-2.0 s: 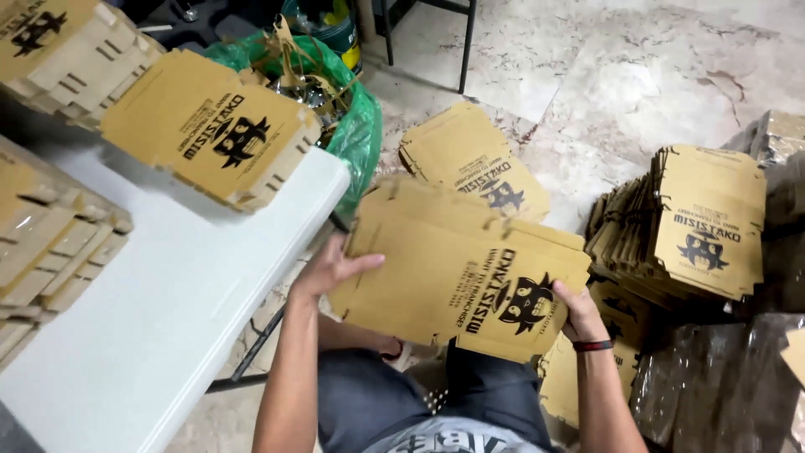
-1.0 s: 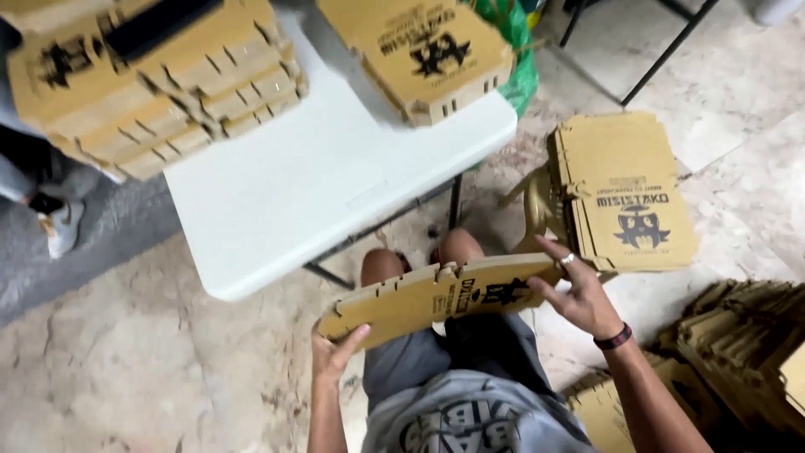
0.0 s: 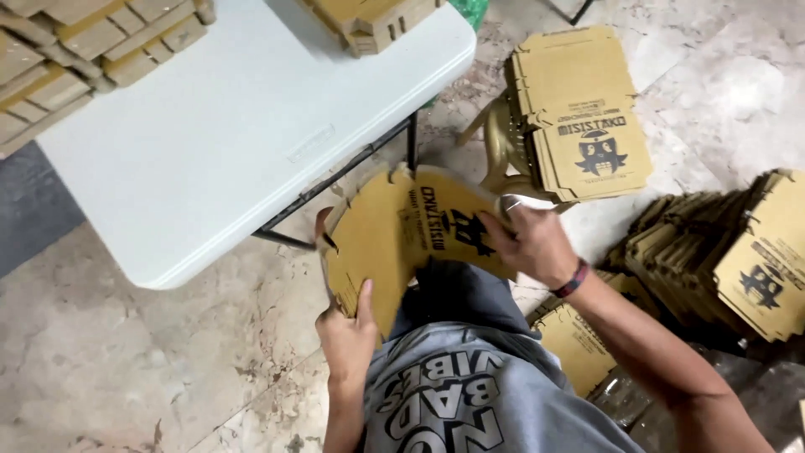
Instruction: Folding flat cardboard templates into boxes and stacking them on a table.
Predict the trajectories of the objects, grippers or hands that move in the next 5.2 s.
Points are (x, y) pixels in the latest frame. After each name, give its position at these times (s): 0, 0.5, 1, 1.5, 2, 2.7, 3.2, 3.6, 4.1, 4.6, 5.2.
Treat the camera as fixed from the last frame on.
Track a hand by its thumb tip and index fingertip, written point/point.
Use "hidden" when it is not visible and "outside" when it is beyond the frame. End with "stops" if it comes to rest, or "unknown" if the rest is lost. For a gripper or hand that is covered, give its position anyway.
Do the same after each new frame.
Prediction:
stack of flat printed cardboard templates: (413, 239) (456, 277) (403, 291) (409, 300) (405, 312) (393, 324) (396, 315) (393, 312) (388, 316) (390, 317) (383, 322)
left hand: (367, 290)/(365, 307) (379, 295)/(384, 262) (313, 314)/(308, 309) (316, 336)/(292, 323) (355, 245)/(363, 280) (320, 261)/(338, 295) (314, 263)/(337, 298) (322, 264)/(339, 298) (322, 266)/(339, 300) (325, 267)/(340, 300) (330, 265)/(342, 301)
right hand: (486, 220)/(502, 219) (486, 179)/(466, 189) (417, 232)/(440, 229) (403, 244)/(436, 230) (376, 299)/(402, 272) (460, 278)/(430, 266) (469, 309)/(471, 306) (451, 276)/(429, 207) (458, 284)/(435, 224) (454, 282)/(431, 230) (442, 296)/(415, 268)

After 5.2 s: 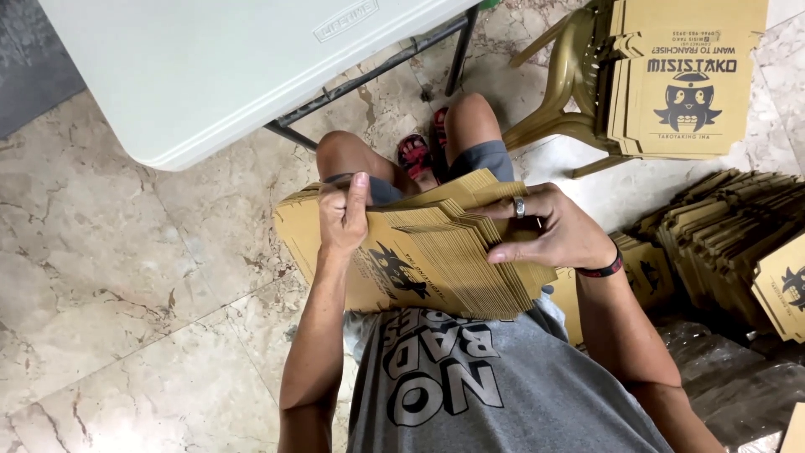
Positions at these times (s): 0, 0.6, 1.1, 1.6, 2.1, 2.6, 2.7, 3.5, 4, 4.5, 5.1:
stack of flat printed cardboard templates: (410, 252) (407, 250) (406, 250) (402, 250) (398, 249) (398, 249) (397, 249) (396, 248) stops
right hand: (485, 239)/(461, 202) (486, 227)/(460, 205) (482, 245)/(462, 206) (477, 220)/(454, 194) (463, 260)/(448, 199) (463, 219)/(451, 193) (465, 226)/(439, 207) (450, 239)/(442, 193) (446, 264)/(429, 209) (445, 255)/(429, 208) (445, 244)/(423, 210)

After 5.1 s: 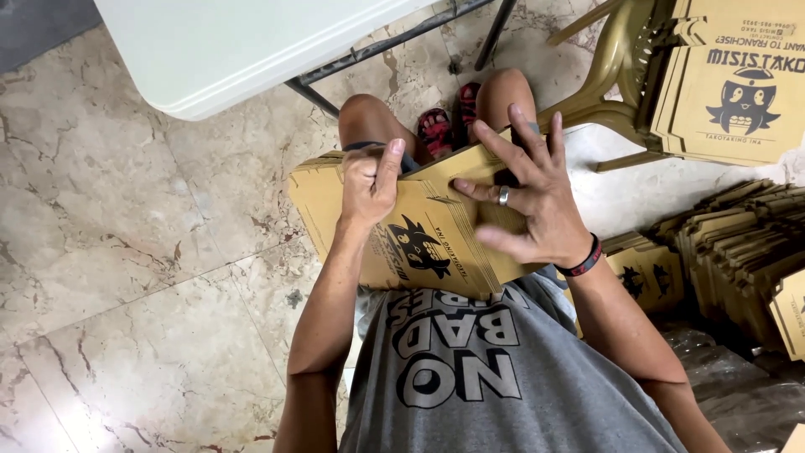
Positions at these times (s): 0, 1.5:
right hand: (474, 227)/(453, 188) (460, 238)/(451, 193)

